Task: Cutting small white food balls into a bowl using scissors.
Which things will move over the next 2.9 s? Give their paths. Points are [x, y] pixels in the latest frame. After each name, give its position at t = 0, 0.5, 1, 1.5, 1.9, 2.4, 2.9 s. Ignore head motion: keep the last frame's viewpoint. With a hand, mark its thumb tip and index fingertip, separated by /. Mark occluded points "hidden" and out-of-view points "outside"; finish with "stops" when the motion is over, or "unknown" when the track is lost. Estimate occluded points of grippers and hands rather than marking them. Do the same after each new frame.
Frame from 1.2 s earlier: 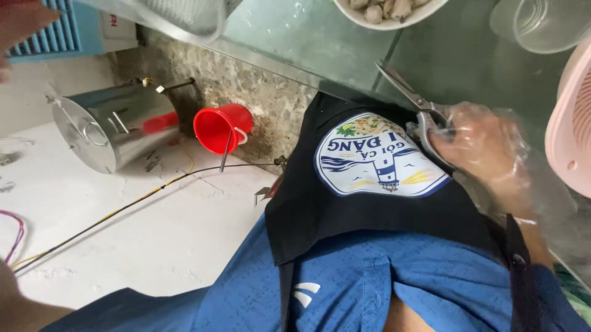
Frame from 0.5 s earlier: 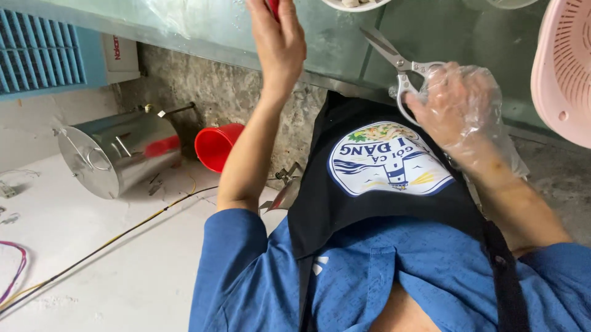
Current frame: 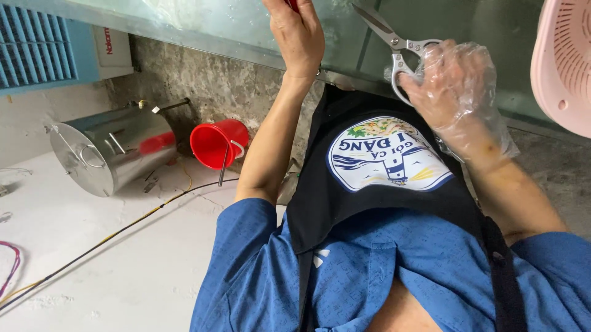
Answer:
metal mesh strainer with red handle: [293, 4] [250, 29] [187, 70] [119, 23] [112, 24] stops
silver kitchen scissors: [397, 43] [391, 44] [365, 45] [272, 46] [213, 67] stops
left hand: outside outside/[240, 8] [169, 79]/[195, 63] [85, 35]/[145, 22] [144, 62]/[186, 47] [265, 82]/[259, 75] [218, 11]/[238, 19]
right hand: [402, 75]/[433, 52] [401, 81]/[427, 64] [390, 80]/[408, 57] [343, 70]/[347, 41] [303, 74]/[299, 66] [263, 118]/[255, 92] [323, 120]/[321, 91]

